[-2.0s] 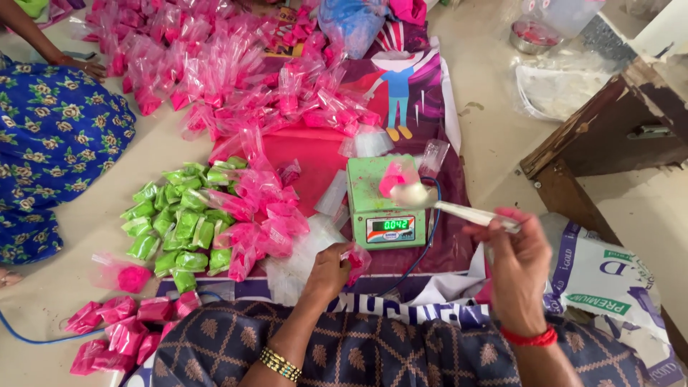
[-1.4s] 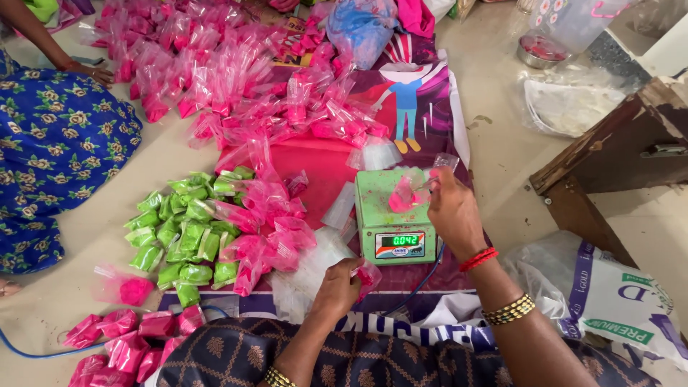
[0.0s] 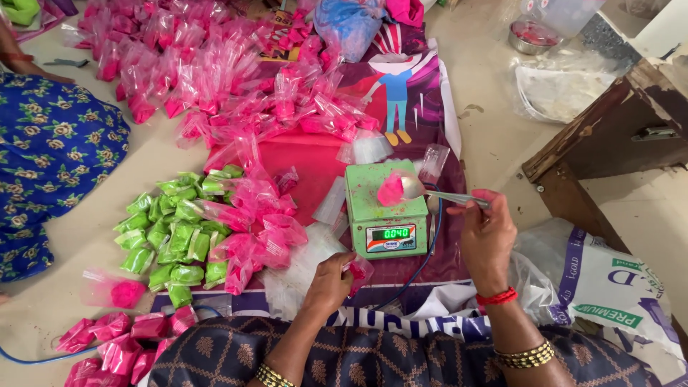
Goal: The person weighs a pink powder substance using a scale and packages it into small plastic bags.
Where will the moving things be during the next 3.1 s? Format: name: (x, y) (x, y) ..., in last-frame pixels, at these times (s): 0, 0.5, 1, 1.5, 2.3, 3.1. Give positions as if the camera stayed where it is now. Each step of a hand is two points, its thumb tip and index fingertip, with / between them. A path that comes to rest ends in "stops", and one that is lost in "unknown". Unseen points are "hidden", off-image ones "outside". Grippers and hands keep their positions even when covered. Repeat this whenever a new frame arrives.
metal spoon: (439, 193) (440, 196) (446, 199) (400, 266) hidden (375, 288)
long plastic bag of pink powder: (359, 272) (359, 272) (359, 272) (360, 268) (366, 283) (355, 290)
left hand: (348, 273)/(353, 254) (348, 273)/(352, 255) (347, 273)/(352, 253) (349, 271)/(352, 252) (358, 286)/(362, 272) (375, 176)/(371, 176)
right hand: (471, 201)/(475, 195) (474, 204)/(477, 199) (490, 213)/(491, 207) (433, 277)/(434, 267) (378, 293)/(380, 285) (387, 295)/(384, 277)

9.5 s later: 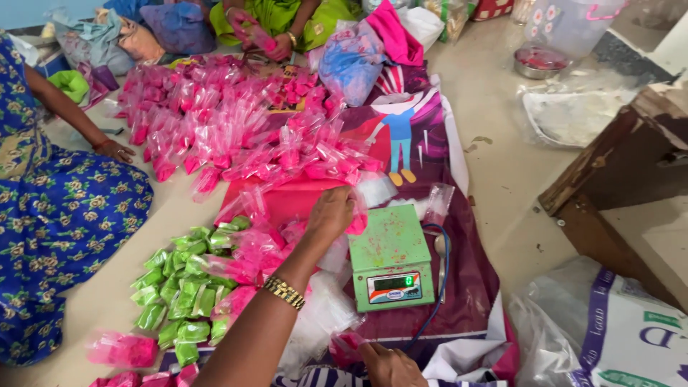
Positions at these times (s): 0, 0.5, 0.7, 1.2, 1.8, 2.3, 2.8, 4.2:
small pouch of pink powder: (357, 218) (394, 225) (407, 235) (407, 235) (407, 229) (407, 217) (392, 225) (386, 230)
left hand: (351, 200)/(349, 197) (399, 215)/(386, 203) (385, 226)/(370, 211) (341, 281)/(340, 276) (450, 254)/(445, 236) (396, 218)/(397, 211) (389, 222)/(387, 214) (390, 232)/(380, 212)
right hand: (373, 366)/(360, 340) (370, 367)/(353, 336) (371, 369)/(362, 347) (379, 379)/(369, 359) (361, 370)/(357, 360) (376, 366)/(371, 344) (399, 249)/(396, 230) (421, 260)/(418, 244)

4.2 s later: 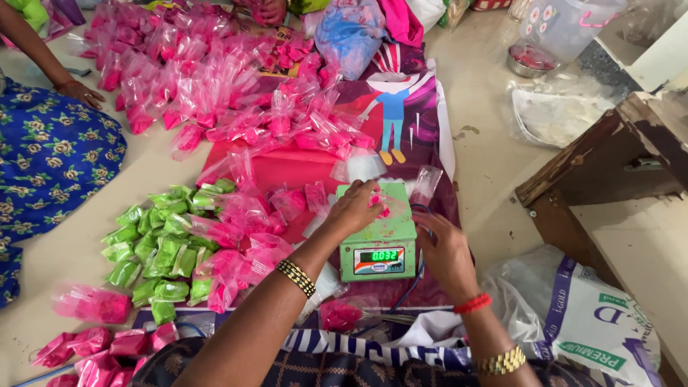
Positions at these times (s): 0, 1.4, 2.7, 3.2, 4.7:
long plastic bag of pink powder: (341, 316) (342, 301) (339, 287) stops
left hand: (383, 208)/(374, 188) (328, 298)/(335, 295) (318, 274)/(326, 271) (319, 272)/(329, 274) (319, 264)/(330, 269)
right hand: (414, 235)/(412, 220) (360, 304)/(355, 297) (376, 283)/(373, 272) (375, 283)/(373, 273) (387, 278)/(387, 270)

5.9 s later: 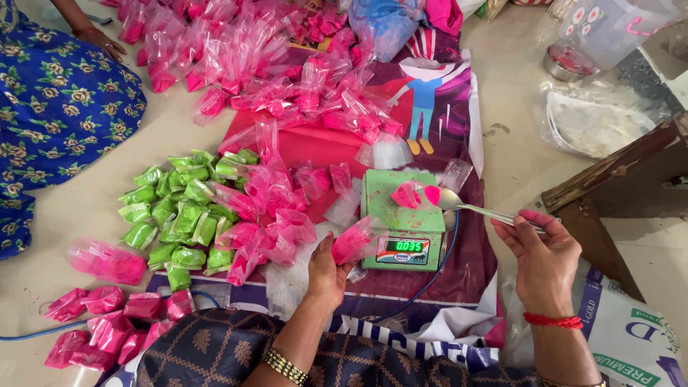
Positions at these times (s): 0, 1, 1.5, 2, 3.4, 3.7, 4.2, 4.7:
metal spoon: (482, 211) (462, 221) (406, 281) (403, 279) (437, 267) (481, 229) (467, 204) (448, 207)
long plastic bag of pink powder: (355, 242) (358, 245) (376, 279) (372, 275) (369, 256) (362, 252) (361, 249) (365, 256)
left hand: (328, 235)/(337, 235) (333, 235)/(346, 235) (362, 255)/(369, 261) (360, 250)/(366, 256) (344, 247)/(351, 245) (338, 247)/(346, 244) stops
right hand: (522, 220)/(520, 215) (511, 236)/(513, 227) (428, 292)/(430, 280) (441, 282)/(436, 276) (480, 279)/(477, 270) (525, 248)/(525, 241) (498, 212)/(501, 206) (470, 236)/(462, 216)

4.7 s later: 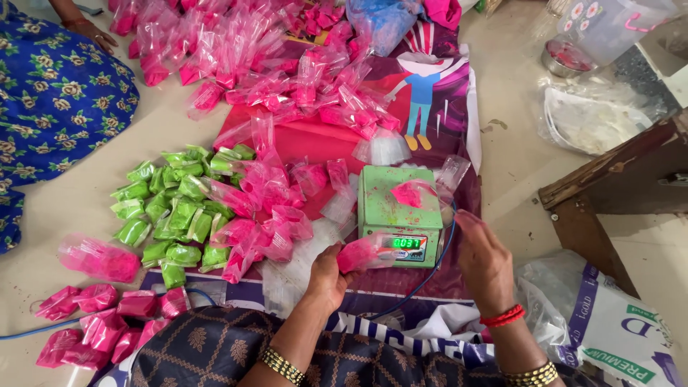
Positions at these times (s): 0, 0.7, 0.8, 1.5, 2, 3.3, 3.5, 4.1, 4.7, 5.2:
metal spoon: (447, 205) (456, 208) (456, 209) (460, 210) (471, 211) (526, 199) (526, 199) (522, 206) (495, 211) (489, 217)
long plastic bag of pink powder: (363, 254) (361, 287) (358, 295) (364, 308) (365, 300) stops
small pouch of pink powder: (410, 193) (410, 193) (410, 193) (410, 193) (410, 193) (409, 191) (409, 188) (408, 183) (153, 235) (20, 251)
left hand: (337, 243)/(346, 243) (349, 256)/(351, 270) (347, 263)/(342, 273) (351, 284)/(344, 279) (385, 236)/(383, 217) (399, 199)/(393, 182) (403, 190)/(396, 173) (430, 193)/(431, 181) (124, 217)/(130, 214) outside
right hand: (469, 235)/(461, 215) (487, 225)/(486, 218) (484, 225)/(485, 217) (489, 224)/(490, 218) (500, 225)/(501, 216) (564, 214)/(563, 209) (563, 214)/(563, 209) (558, 219)/(557, 215) (529, 222)/(528, 220) (522, 226)/(523, 222)

